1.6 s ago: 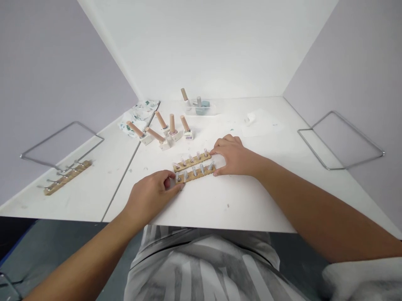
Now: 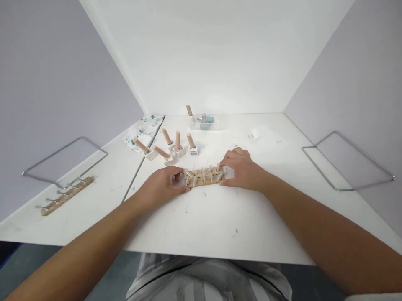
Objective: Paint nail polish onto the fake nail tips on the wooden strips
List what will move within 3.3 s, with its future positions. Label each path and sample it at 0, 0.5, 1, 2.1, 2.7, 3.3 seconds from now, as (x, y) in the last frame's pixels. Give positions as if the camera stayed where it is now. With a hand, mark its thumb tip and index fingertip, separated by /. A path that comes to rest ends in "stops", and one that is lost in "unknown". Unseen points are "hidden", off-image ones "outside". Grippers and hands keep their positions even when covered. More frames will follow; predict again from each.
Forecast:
wooden strip with nail tips: (205, 173) (210, 167) (208, 170) (209, 168) stops
left hand: (188, 187)/(182, 182) (195, 178)/(189, 173) (192, 183)/(189, 176) (111, 205)/(109, 194) (97, 215)/(99, 203) (172, 176)/(172, 171)
right hand: (221, 183)/(221, 172) (227, 177)/(227, 166) (225, 182)/(225, 169) (224, 178)/(225, 166) stops

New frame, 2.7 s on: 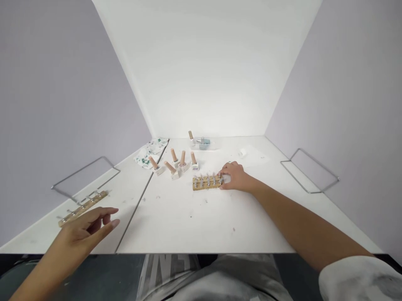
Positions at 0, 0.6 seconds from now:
left hand: (116, 220)/(115, 212) (180, 185)/(178, 183)

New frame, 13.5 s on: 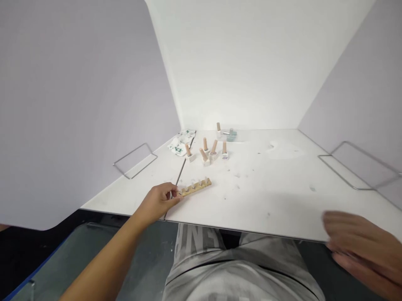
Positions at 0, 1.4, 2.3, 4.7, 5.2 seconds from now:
wooden strip with nail tips: (194, 188) (243, 177) stops
white polish bottle with peach cap: (189, 152) (189, 152) (187, 156) (196, 143) (198, 143)
left hand: (181, 197)/(176, 198) (226, 183)/(224, 182) (187, 164)/(182, 163) (202, 156)/(198, 155) (200, 157)/(200, 154)
right hand: (330, 254)/(329, 256) (247, 159)/(245, 157) (247, 161)/(245, 159) unknown

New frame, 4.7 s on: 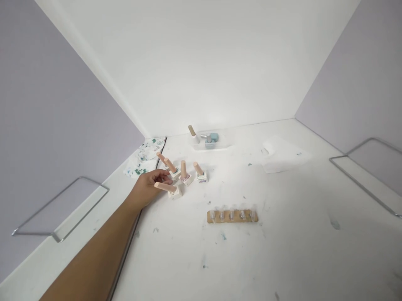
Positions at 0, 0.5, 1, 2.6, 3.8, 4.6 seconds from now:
white polish bottle with peach cap: (176, 176) (176, 176) (175, 173) (162, 231) (236, 245) (230, 236)
peach polish cap with brush: (171, 166) (171, 166) (170, 165) (148, 212) (273, 244) (265, 228)
left hand: (172, 181)/(169, 177) (170, 183)/(171, 176) (168, 184)/(174, 172) (159, 231)/(159, 221) (236, 257)/(236, 237) (231, 246)/(231, 232)

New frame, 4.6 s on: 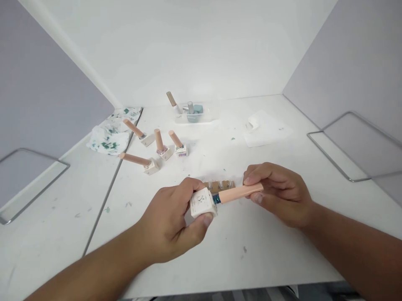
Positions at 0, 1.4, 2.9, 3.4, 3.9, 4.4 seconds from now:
white polish bottle with peach cap: (203, 203) (192, 191) (193, 191) (195, 192) (199, 194) (200, 196)
peach polish cap with brush: (241, 192) (250, 170) (253, 160) (245, 168) (237, 179) (243, 179)
left hand: (205, 213)/(206, 200) (193, 197)/(192, 186) (194, 197)/(193, 186) (195, 201)/(196, 188) (200, 202)/(200, 190) (200, 203)/(201, 190)
right hand: (254, 193)/(250, 188) (256, 163)/(258, 168) (258, 156)/(262, 161) (254, 161)/(250, 165) (244, 178)/(241, 177) (250, 176)/(248, 177)

